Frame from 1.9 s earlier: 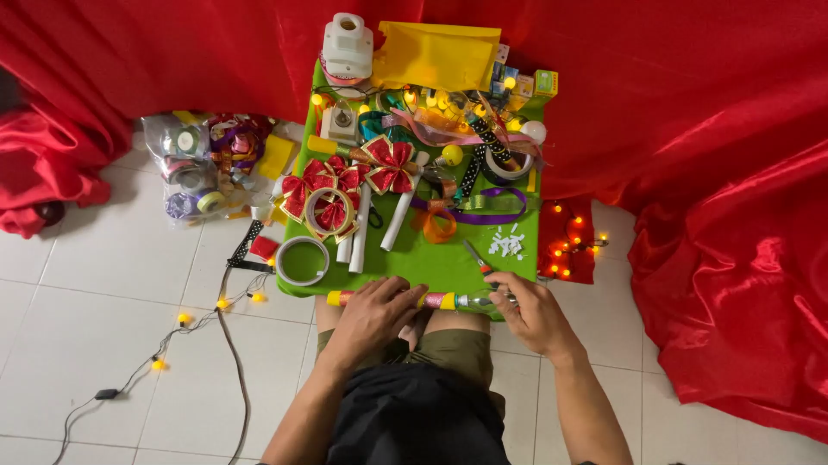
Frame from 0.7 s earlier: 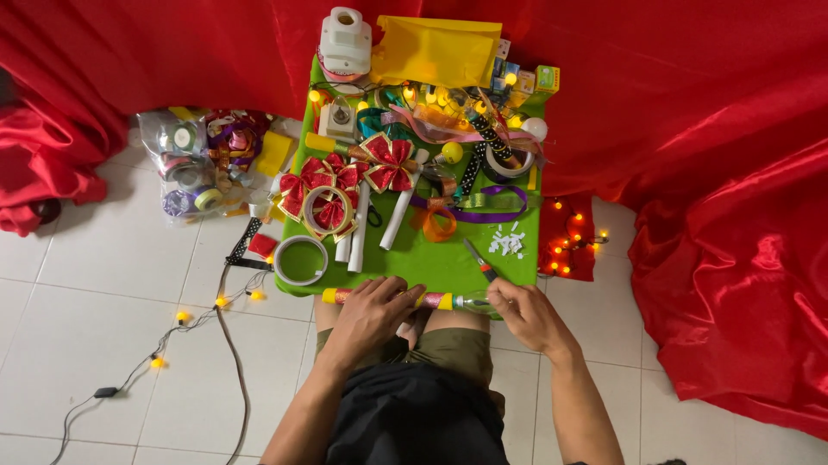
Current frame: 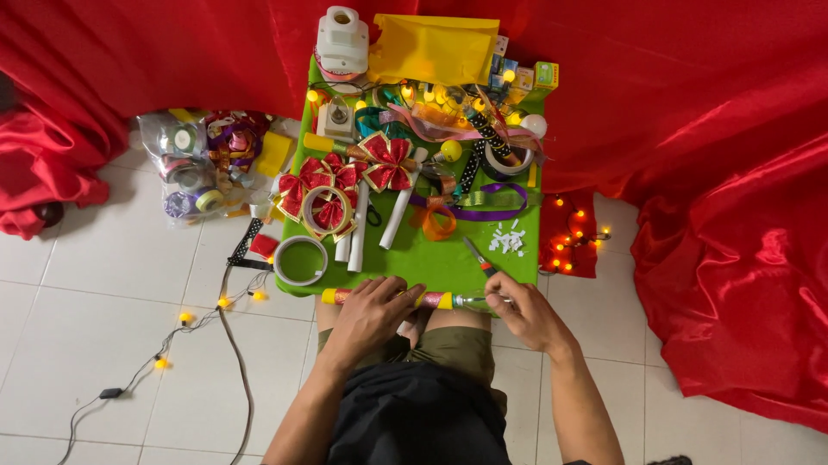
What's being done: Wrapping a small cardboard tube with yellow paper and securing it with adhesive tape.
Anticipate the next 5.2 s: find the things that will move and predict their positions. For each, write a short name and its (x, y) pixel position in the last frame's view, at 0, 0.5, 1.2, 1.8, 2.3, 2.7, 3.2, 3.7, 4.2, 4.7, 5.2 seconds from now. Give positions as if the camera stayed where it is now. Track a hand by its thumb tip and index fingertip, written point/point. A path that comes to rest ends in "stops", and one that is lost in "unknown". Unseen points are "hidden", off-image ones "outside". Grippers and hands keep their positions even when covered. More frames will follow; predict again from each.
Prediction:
pink and yellow wrapped tube with bulb tip: (409, 298) (408, 298) (408, 251) (400, 253) (402, 254) (400, 253) (401, 253) (395, 244) (401, 181) (390, 186) (402, 191)
left hand: (413, 304)/(425, 288) (411, 303)/(423, 288) (408, 248)/(415, 235) (397, 257)/(405, 238) (398, 259)/(405, 239) (397, 257)/(403, 238) (395, 257)/(402, 236) (391, 250)/(402, 228) (396, 179)/(397, 177) (378, 180)/(388, 178) (385, 186)/(398, 181)
right hand: (487, 296)/(489, 303) (485, 305)/(489, 297) (443, 300)/(432, 282) (433, 295)/(427, 277) (436, 292)/(432, 277) (436, 293)/(430, 278) (435, 297)/(430, 274) (461, 271)/(440, 267) stops

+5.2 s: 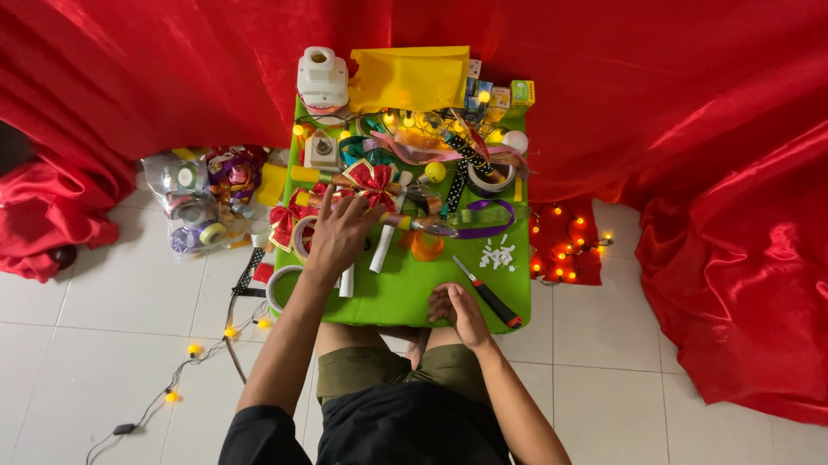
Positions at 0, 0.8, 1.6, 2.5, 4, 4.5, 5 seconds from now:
pink and yellow wrapped tube with bulb tip: (384, 218) (445, 254) (446, 281) (444, 286) (445, 299) stops
red bow with gold trim: (287, 218) (287, 218) (287, 218) (285, 219) (393, 314) (396, 318) (403, 324)
yellow adhesive tape roll: (308, 238) (308, 238) (309, 235) (366, 252) stops
left hand: (368, 215)/(380, 208) (431, 280)/(429, 259) (333, 254)/(329, 246) (332, 225)/(314, 213) (395, 327)/(397, 301) (403, 335)/(394, 306) (414, 339)/(398, 310)
right hand: (452, 286)/(434, 289) (449, 295)/(445, 288) (482, 324)/(485, 309) (475, 319)/(477, 297) (419, 349)/(421, 341) (410, 340)/(411, 339) (416, 343)/(416, 343)

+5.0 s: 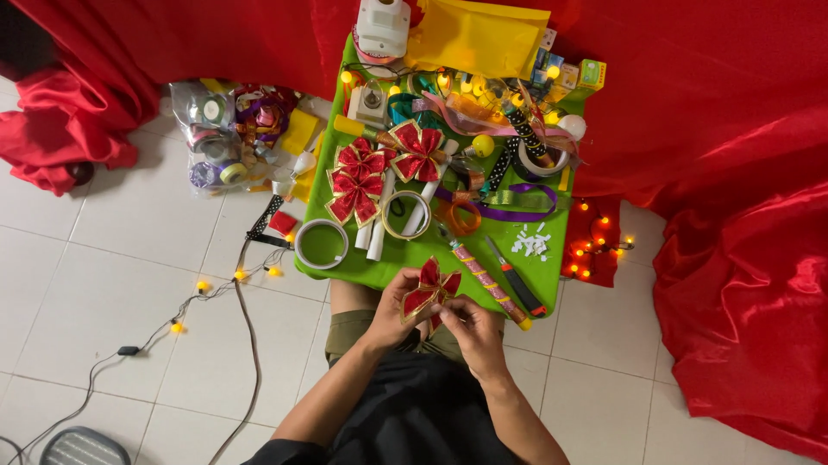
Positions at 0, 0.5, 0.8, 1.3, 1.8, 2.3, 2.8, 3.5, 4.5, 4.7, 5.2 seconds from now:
red bow with gold trim: (433, 292) (428, 284) (410, 275) (405, 275) (410, 275) (414, 271) (416, 269) (421, 267) (420, 266) (417, 267) (413, 262)
left hand: (441, 308)/(428, 276) (433, 301)/(422, 275) (413, 286)/(401, 264) (404, 287)/(394, 265) (414, 286)/(404, 263) (420, 283)/(412, 264) (421, 282)/(416, 264) (418, 280)/(408, 265) (401, 269)/(403, 258) (406, 273)/(403, 257) (398, 275)/(389, 247)
right hand: (442, 312)/(440, 312) (445, 312)/(444, 317) (479, 300)/(477, 297) (543, 252)/(545, 251) (537, 244)/(537, 243) (539, 247)/(541, 247) (542, 247)/(539, 244) (547, 251)/(542, 245) (439, 292)/(434, 279) (431, 295)/(428, 279) (430, 305)/(426, 286)

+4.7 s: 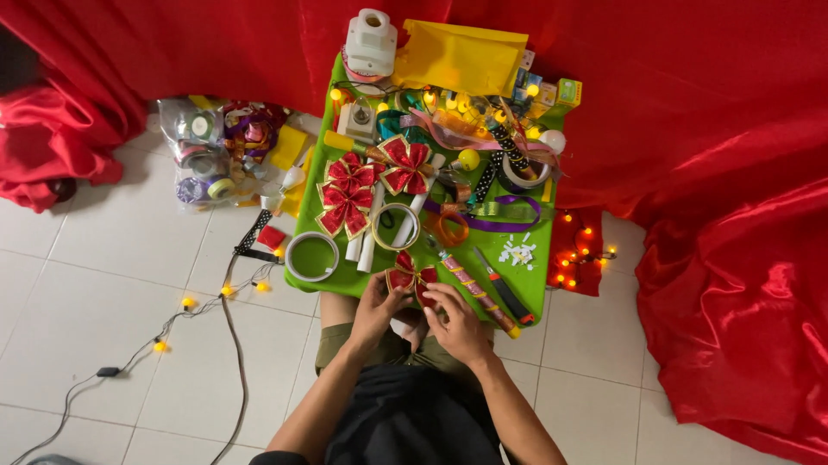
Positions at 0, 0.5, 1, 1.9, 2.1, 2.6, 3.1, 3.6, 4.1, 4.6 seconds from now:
yellow adhesive tape roll: (396, 226) (396, 226) (396, 226) (400, 226) (415, 263) (437, 321) (444, 310) stops
left hand: (400, 288)/(396, 272) (392, 290)/(383, 262) (330, 269)/(321, 251) (398, 254)/(401, 249) (412, 290)/(415, 276) (422, 320)/(435, 312) (435, 327)/(429, 302) (434, 314)/(426, 302) (422, 306)/(420, 302) (436, 314)/(425, 304)
right hand: (425, 309)/(421, 293) (424, 318)/(419, 300) (425, 318)/(420, 303) (438, 317)/(431, 308) (458, 308)/(454, 295) (449, 334)/(450, 309) (441, 331)/(451, 312) (441, 329)/(443, 314) (442, 326)/(445, 313) (446, 332)/(446, 314)

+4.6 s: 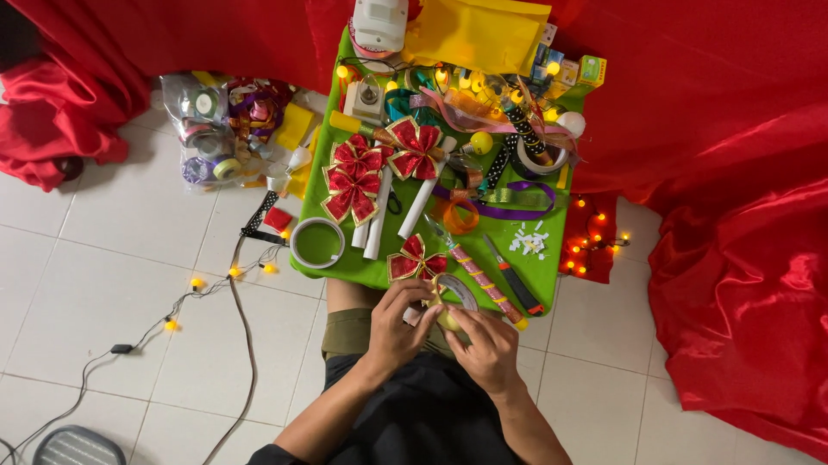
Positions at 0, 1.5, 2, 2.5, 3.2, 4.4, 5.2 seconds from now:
left hand: (442, 307)/(431, 297) (426, 303)/(425, 301) (438, 309)/(434, 296) (428, 304)/(424, 296) (429, 302)/(426, 296) (426, 302)/(427, 295) (438, 317)/(435, 306)

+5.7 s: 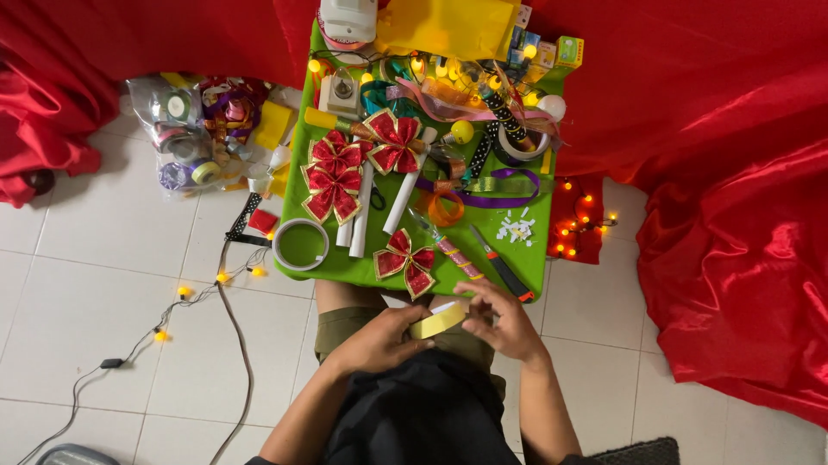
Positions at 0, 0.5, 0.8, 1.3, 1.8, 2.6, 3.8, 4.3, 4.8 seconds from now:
yellow adhesive tape roll: (439, 319) (414, 272) (405, 265) (397, 261) (396, 263) (396, 264) (400, 268) (403, 264) (354, 253)
knife with black and red handle: (501, 264) (498, 260) (482, 282) (453, 308) (446, 305) (445, 306) (434, 303) (438, 301) (500, 286)
left hand: (428, 344)/(433, 329) (396, 281)/(420, 298) (389, 270)/(406, 292) (398, 280)/(399, 292) (401, 287)/(401, 293) (404, 293)/(399, 296) (406, 292)/(409, 310) (407, 289)/(411, 302) (360, 273)/(370, 284)
right hand: (461, 324)/(457, 285) (499, 275)/(506, 260) (485, 295)/(488, 276) (468, 323)/(465, 303) (461, 321)/(458, 298) (463, 320)/(458, 297) (446, 313)/(443, 298) (449, 310)/(448, 295) (497, 298)/(510, 283)

